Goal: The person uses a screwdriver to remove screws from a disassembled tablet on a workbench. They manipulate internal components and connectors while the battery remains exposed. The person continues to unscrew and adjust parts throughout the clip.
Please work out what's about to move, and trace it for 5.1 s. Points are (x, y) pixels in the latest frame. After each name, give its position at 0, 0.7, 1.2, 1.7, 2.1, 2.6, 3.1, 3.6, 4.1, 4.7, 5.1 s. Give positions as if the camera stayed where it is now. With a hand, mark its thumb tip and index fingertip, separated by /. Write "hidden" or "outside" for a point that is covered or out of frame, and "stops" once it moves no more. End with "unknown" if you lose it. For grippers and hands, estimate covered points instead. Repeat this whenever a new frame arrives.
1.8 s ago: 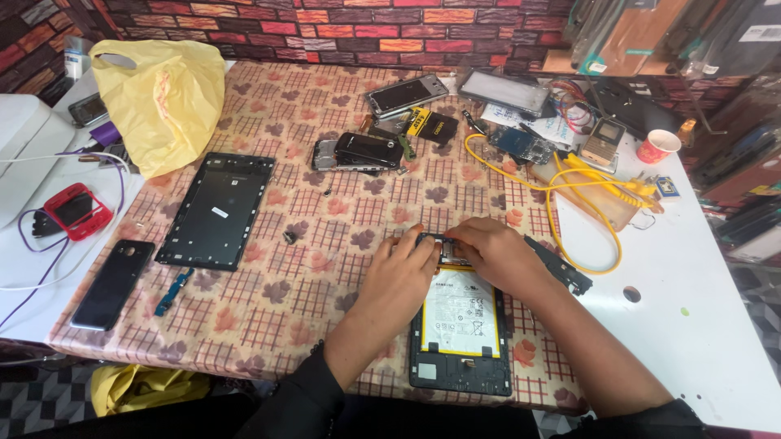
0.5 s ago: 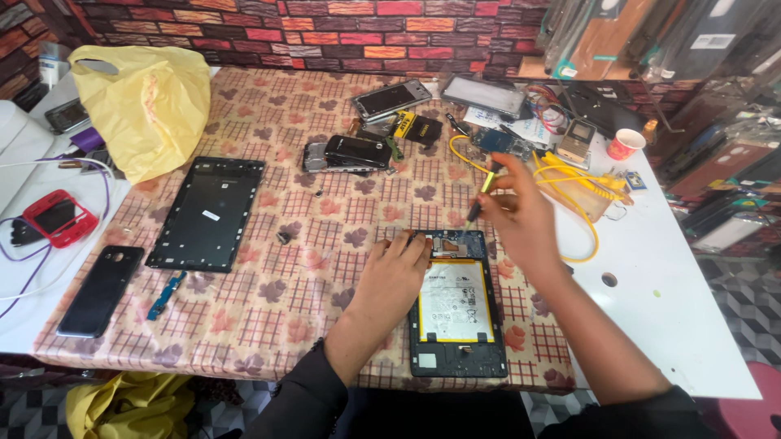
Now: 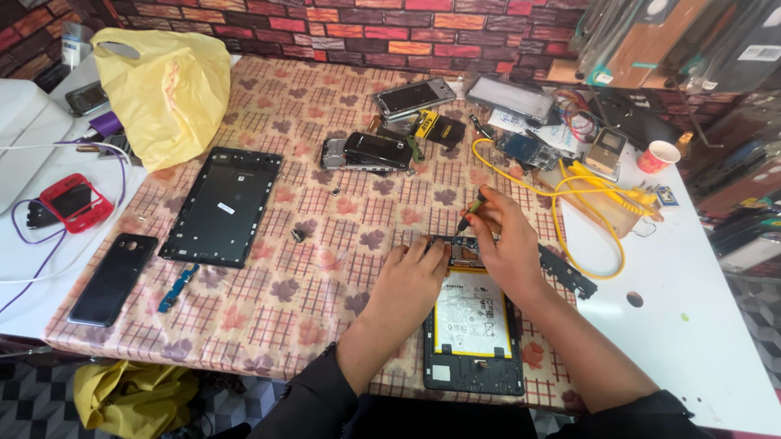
right hand: (475, 219)/(486, 188) (473, 217)/(482, 191) (469, 224)/(473, 191) (467, 221)/(472, 190) (463, 218)/(482, 184) (467, 224)/(475, 188) (459, 219)/(483, 185) (462, 222)/(476, 189) (456, 224)/(479, 191) (457, 219)/(481, 190) (470, 225)/(485, 194)

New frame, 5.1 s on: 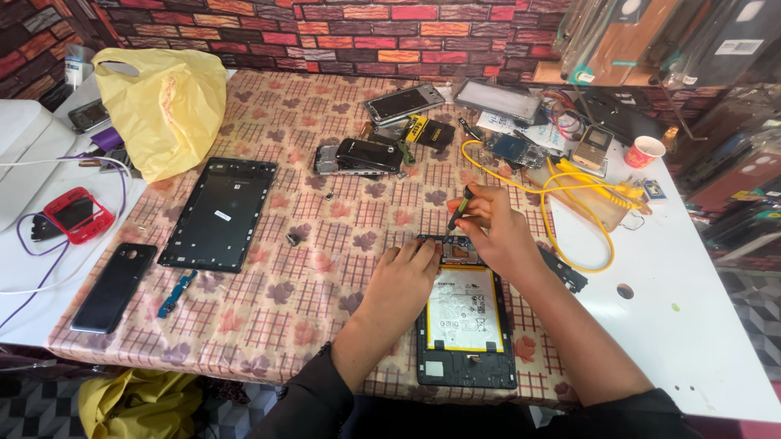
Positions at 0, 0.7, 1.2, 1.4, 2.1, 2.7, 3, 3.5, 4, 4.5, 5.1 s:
right hand: (461, 222)/(474, 191) (456, 220)/(469, 193) (453, 222)/(468, 191) (460, 221)/(472, 190) (449, 219)/(475, 190) (451, 220)/(465, 191) (448, 215)/(473, 184) (458, 219)/(468, 187) (451, 221)/(472, 189) (454, 221)/(469, 190) (448, 223)/(470, 192)

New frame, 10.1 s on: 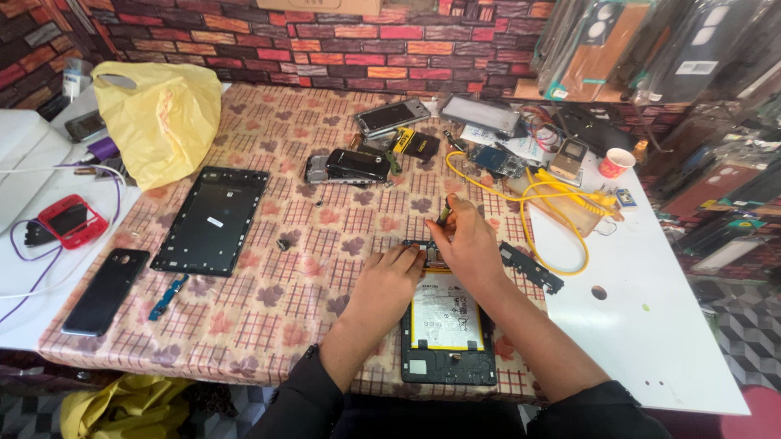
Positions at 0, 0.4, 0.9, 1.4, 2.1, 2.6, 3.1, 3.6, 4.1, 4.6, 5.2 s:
small green and black screwdriver: (443, 216) (542, 189) (534, 227) (523, 242) (478, 253) stops
left hand: (418, 276)/(419, 253) (410, 273)/(419, 246) (402, 263)/(419, 240) (406, 267)/(420, 243) (398, 272)/(406, 249) (399, 274)/(407, 248) (385, 271)/(393, 247) (387, 273)/(395, 258) (386, 274)/(394, 256) (388, 273)/(397, 255) (408, 282)/(421, 263)
right hand: (428, 224)/(451, 199) (515, 188)/(550, 161) (494, 227)/(509, 195) (493, 247)/(498, 218) (473, 226)/(472, 220) (468, 226)/(472, 223) (475, 225)/(478, 220) (463, 242)/(464, 232) (447, 249)/(443, 243) (459, 243)/(453, 236) (462, 250)/(457, 241)

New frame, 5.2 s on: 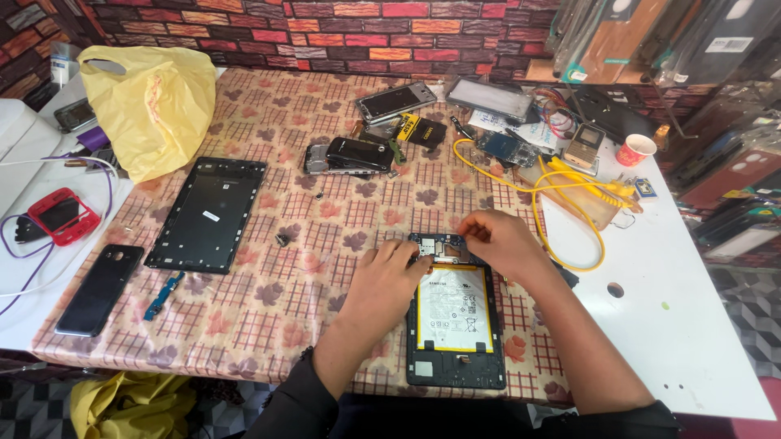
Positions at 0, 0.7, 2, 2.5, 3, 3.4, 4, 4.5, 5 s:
small green and black screwdriver: (505, 279) (505, 279) (505, 279) (505, 279) (505, 279) (505, 279) (492, 217) (413, 213) (411, 216)
left hand: (413, 280)/(426, 259) (409, 280)/(418, 260) (404, 276)/(417, 261) (403, 276)/(417, 261) (407, 277)/(418, 263) (407, 277)/(419, 260) (408, 277)/(420, 259) (411, 298)/(418, 258) (411, 298)/(417, 259)
right hand: (469, 244)/(463, 234) (442, 261)/(435, 254) (444, 267)/(434, 258) (443, 262)/(434, 254) (445, 262)/(434, 255) (507, 233)/(510, 227) (516, 213)/(526, 177) (462, 226)/(474, 193) (458, 229)/(470, 199)

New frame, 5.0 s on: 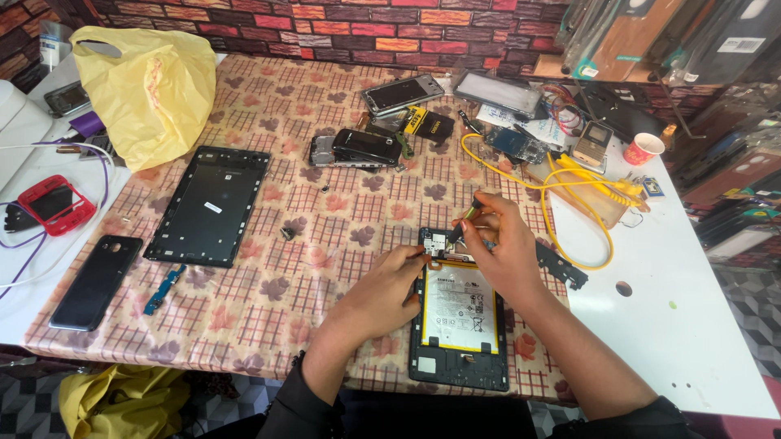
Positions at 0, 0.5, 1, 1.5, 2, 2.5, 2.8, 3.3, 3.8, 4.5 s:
left hand: (418, 296)/(425, 256) (418, 298)/(425, 256) (418, 298)/(426, 256) (418, 298)/(426, 256) (418, 298)/(427, 256) (417, 298)/(426, 258) (417, 299)/(426, 257) (417, 300)/(427, 259) (438, 338)/(431, 262) (441, 336)/(431, 264)
right hand: (467, 227)/(480, 196) (464, 230)/(477, 200) (460, 231)/(469, 200) (455, 238)/(459, 205) (450, 237)/(462, 203) (446, 237)/(467, 207) (453, 238)/(464, 210) (454, 236)/(471, 204) (448, 232)/(469, 202) (444, 236)/(461, 207)

